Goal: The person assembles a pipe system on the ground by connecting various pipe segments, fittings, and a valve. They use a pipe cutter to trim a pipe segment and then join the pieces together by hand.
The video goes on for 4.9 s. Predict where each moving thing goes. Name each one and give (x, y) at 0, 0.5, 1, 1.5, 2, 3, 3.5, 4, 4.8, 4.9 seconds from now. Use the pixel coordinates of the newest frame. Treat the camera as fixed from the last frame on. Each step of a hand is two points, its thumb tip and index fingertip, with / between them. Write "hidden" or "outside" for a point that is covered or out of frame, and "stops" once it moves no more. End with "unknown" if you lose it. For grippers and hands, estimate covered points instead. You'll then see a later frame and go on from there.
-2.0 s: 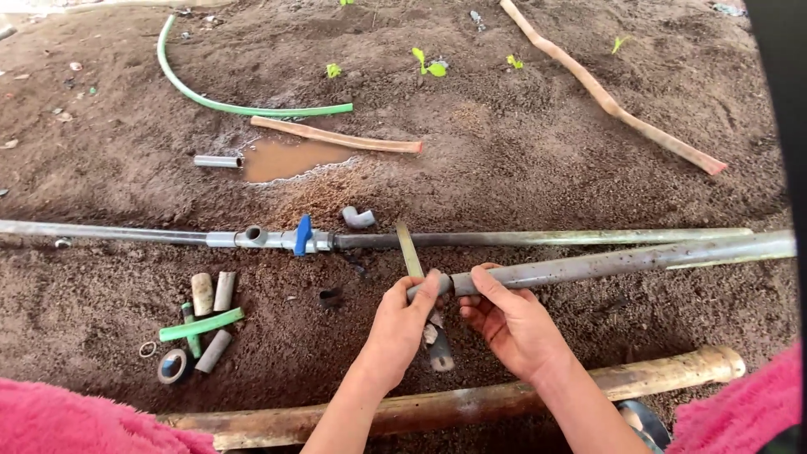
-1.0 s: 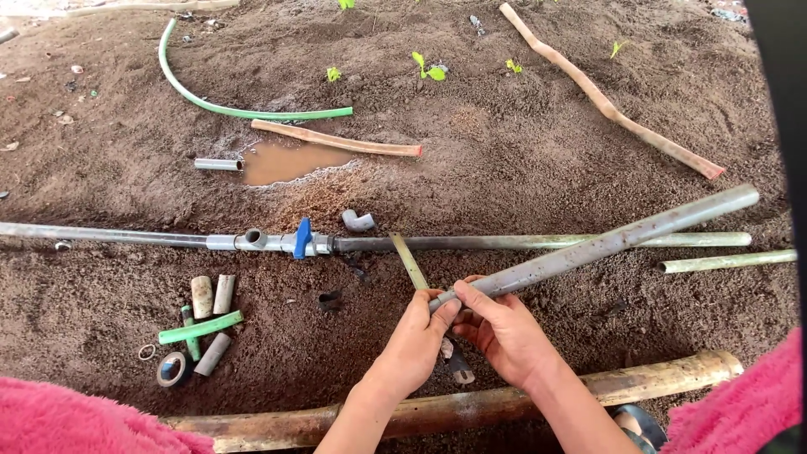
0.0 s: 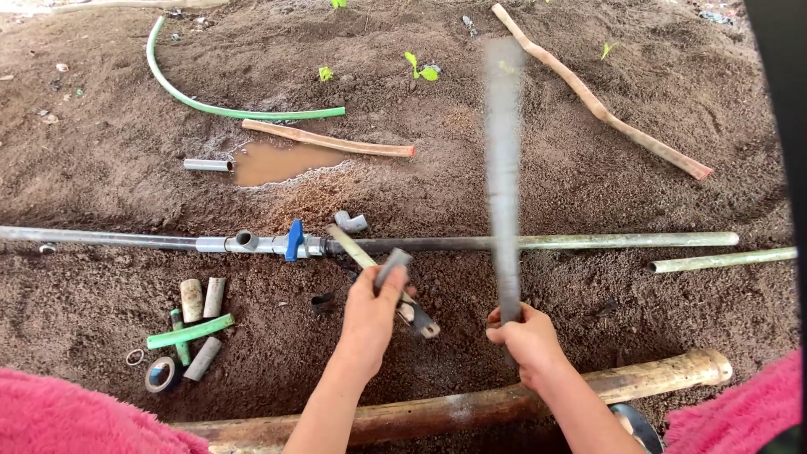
long gray PVC pipe: (504, 189) (396, 269) (414, 258) (506, 283) (514, 291) (509, 292) (522, 294) (533, 285) (523, 277) (523, 277)
hacksaw blade with wrapped handle: (378, 277) (319, 254) (371, 252) (309, 255) (298, 258) (320, 279) (321, 278) (340, 283) (325, 251) (316, 245)
short gray pipe piece: (392, 267) (334, 242) (378, 249) (325, 243) (316, 270) (319, 278) (324, 293) (334, 293) (327, 262) (330, 262)
left hand: (401, 268)/(407, 269) (339, 247)/(358, 242) (384, 252)/(401, 252) (350, 249)/(340, 241) (343, 282)/(340, 260) (346, 276)/(342, 270) (352, 292)/(350, 280) (359, 290)/(358, 282) (348, 257)/(335, 245) (350, 259)/(336, 246)
right hand: (493, 335)/(490, 321) (487, 370)/(474, 355) (461, 335)/(463, 319) (527, 306)/(521, 284) (531, 305)/(519, 285) (535, 308)/(520, 284) (549, 307)/(530, 283) (560, 298)/(538, 276) (547, 293)/(536, 269) (548, 293)/(536, 268)

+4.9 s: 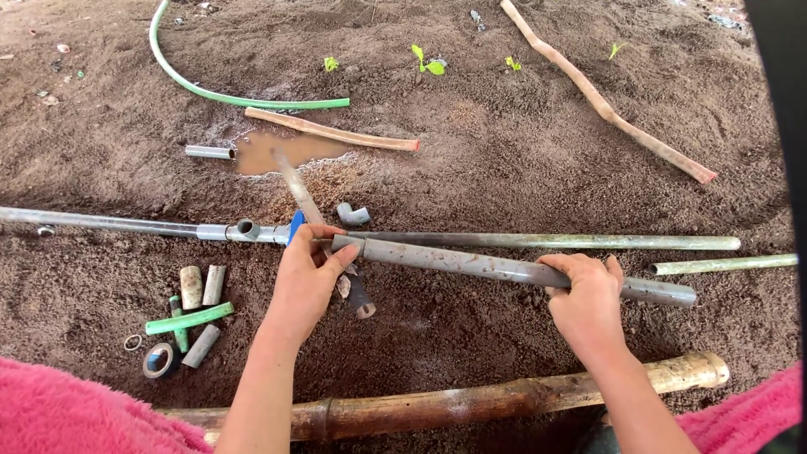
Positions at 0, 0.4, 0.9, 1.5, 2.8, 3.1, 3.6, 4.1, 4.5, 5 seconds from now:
long gray PVC pipe: (527, 271) (539, 278) (513, 306) (456, 309) (442, 319) (443, 318) (435, 319) (434, 320) (435, 324) (443, 324)
hacksaw blade with wrapped handle: (322, 233) (298, 245) (244, 293) (114, 363) (143, 294) (139, 303) (146, 341) (132, 356) (113, 361) (113, 361)
short gray pipe piece: (348, 246) (329, 239) (290, 280) (196, 336) (191, 327) (238, 352) stops
short gray pipe piece: (200, 346) (200, 346) (200, 346) (200, 346) (200, 346) (200, 346) (200, 346) (200, 346) (200, 346) (224, 349)
left hand: (356, 248)/(341, 235) (327, 237)/(308, 227) (296, 269)/(276, 269) (212, 333)/(200, 323) (210, 338)/(199, 326) (211, 322)/(207, 309) (215, 350)/(206, 346) (182, 368)/(173, 361) (237, 373)/(219, 380) (237, 371)/(217, 379)
right hand: (551, 288)/(540, 263) (557, 296)/(546, 270) (536, 324)/(511, 297) (479, 327)/(460, 304) (479, 332)/(457, 315) (475, 331)/(455, 316) (461, 333)/(443, 316) (460, 335)/(443, 316) (464, 338)/(444, 317) (472, 339)/(450, 318)

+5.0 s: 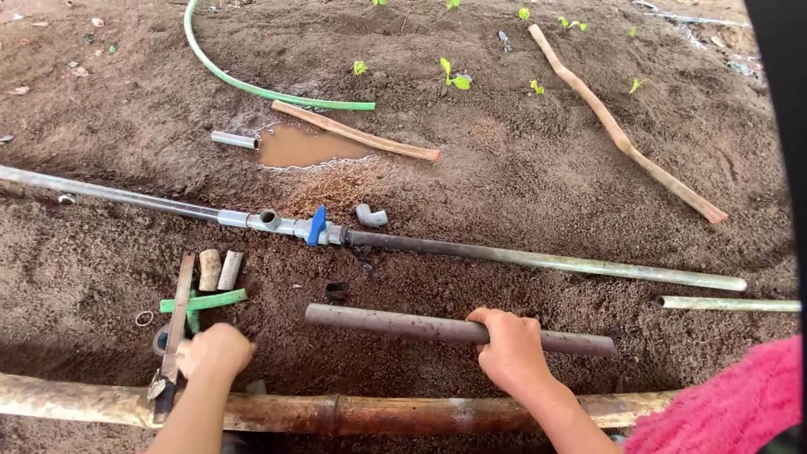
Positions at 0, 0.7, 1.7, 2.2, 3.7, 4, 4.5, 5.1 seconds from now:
long gray PVC pipe: (460, 330) (465, 332) (439, 311) (445, 309) (451, 338) (459, 337) (448, 325) (451, 333)
short gray pipe piece: (252, 336) (269, 336) (265, 262) (269, 265) (245, 327) stops
short gray pipe piece: (230, 270) (230, 270) (230, 270) (230, 270) (230, 270) (233, 263) (276, 235) (295, 308)
left hand: (245, 353)/(224, 358) (262, 316)/(238, 324) (237, 248)/(246, 255) (246, 248)/(244, 256) (241, 265)/(231, 245) (230, 269)/(234, 258) (275, 235)/(253, 239) (271, 303)/(272, 309)
right hand: (489, 349)/(468, 325) (495, 349)/(471, 326) (472, 333)/(455, 306) (471, 327)/(459, 303) (481, 349)/(464, 329) (488, 352)/(474, 329) (470, 346)/(458, 320) (466, 341)/(452, 324)

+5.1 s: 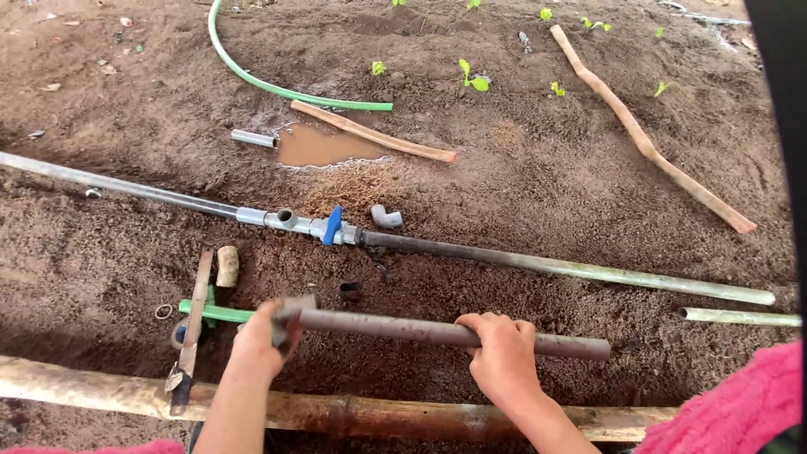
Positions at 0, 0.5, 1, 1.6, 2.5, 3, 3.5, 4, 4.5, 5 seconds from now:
long gray PVC pipe: (454, 334) (452, 337) (452, 309) (453, 302) (458, 308) (471, 298) (478, 303) (472, 304) stops
short green hose piece: (217, 313) (206, 299) (279, 220) (270, 237) (275, 241) (278, 248) stops
left hand: (273, 302)/(274, 308) (251, 296)/(248, 302) (290, 250)/(295, 236) (265, 223)/(287, 228) (286, 236)/(302, 242) (295, 241)/(309, 248) (278, 243)/(294, 238) (290, 243)/(299, 248) (301, 255)/(233, 260) (298, 255)/(234, 259)
right hand: (469, 343)/(455, 325) (480, 348)/(460, 330) (474, 333)/(465, 305) (475, 320)/(462, 299) (457, 318)/(456, 294) (466, 309)/(460, 279) (470, 311)/(466, 286) stops

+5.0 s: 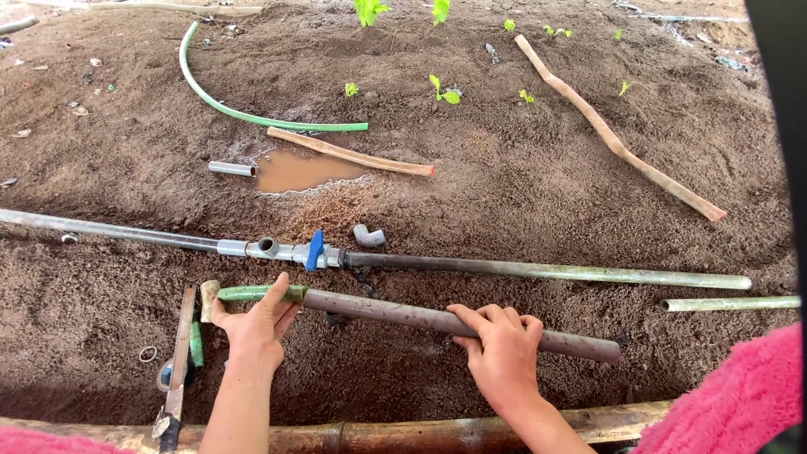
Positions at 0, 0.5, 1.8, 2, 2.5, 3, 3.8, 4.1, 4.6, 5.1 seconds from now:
short green hose piece: (261, 293) (262, 293) (277, 289) (278, 290) (283, 292) (292, 289) (289, 270) (283, 288) (288, 278) (293, 315)
left hand: (285, 286)/(221, 295) (281, 286)/(224, 299) (293, 289)/(253, 291) (295, 290)/(257, 292) (294, 291)/(261, 296) (286, 286)/(272, 295) (277, 268)/(280, 273) (268, 277)/(280, 279) (273, 271)/(286, 263) (275, 301)/(291, 301)

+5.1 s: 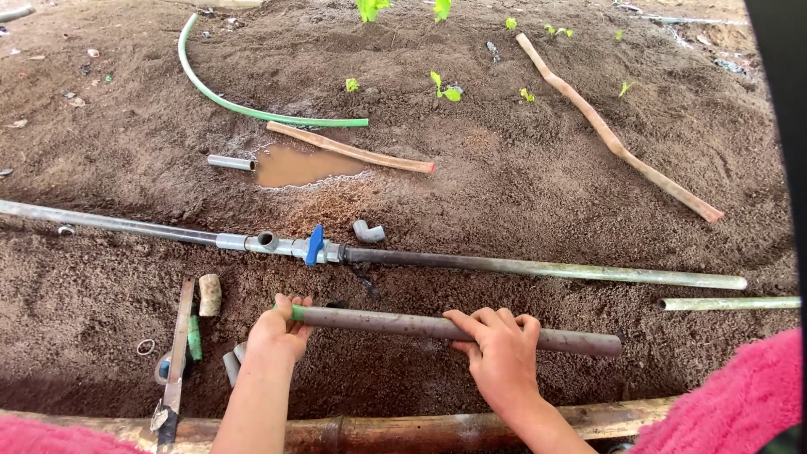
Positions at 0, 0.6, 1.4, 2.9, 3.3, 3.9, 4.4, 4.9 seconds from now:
long gray PVC pipe: (462, 329) (468, 326) (474, 315) (460, 330) (459, 333) (456, 334) (451, 342) (434, 371)
short green hose piece: (293, 311) (296, 294) (297, 283) (287, 305) (287, 312) (288, 318) (290, 326) hidden
left hand: (275, 296)/(290, 297) (281, 281)/(294, 278) (268, 270)/(297, 267) (270, 286)/(289, 283) (270, 294)/(286, 292) (265, 301)/(278, 299) (266, 309)/(278, 307) (267, 341)/(277, 336)
right hand: (456, 339)/(447, 314) (462, 332)/(456, 310) (471, 321)/(458, 297) (457, 337)/(447, 313) (455, 343)/(444, 318) (452, 345)/(441, 320) (446, 350)/(438, 328) (436, 385)/(426, 363)

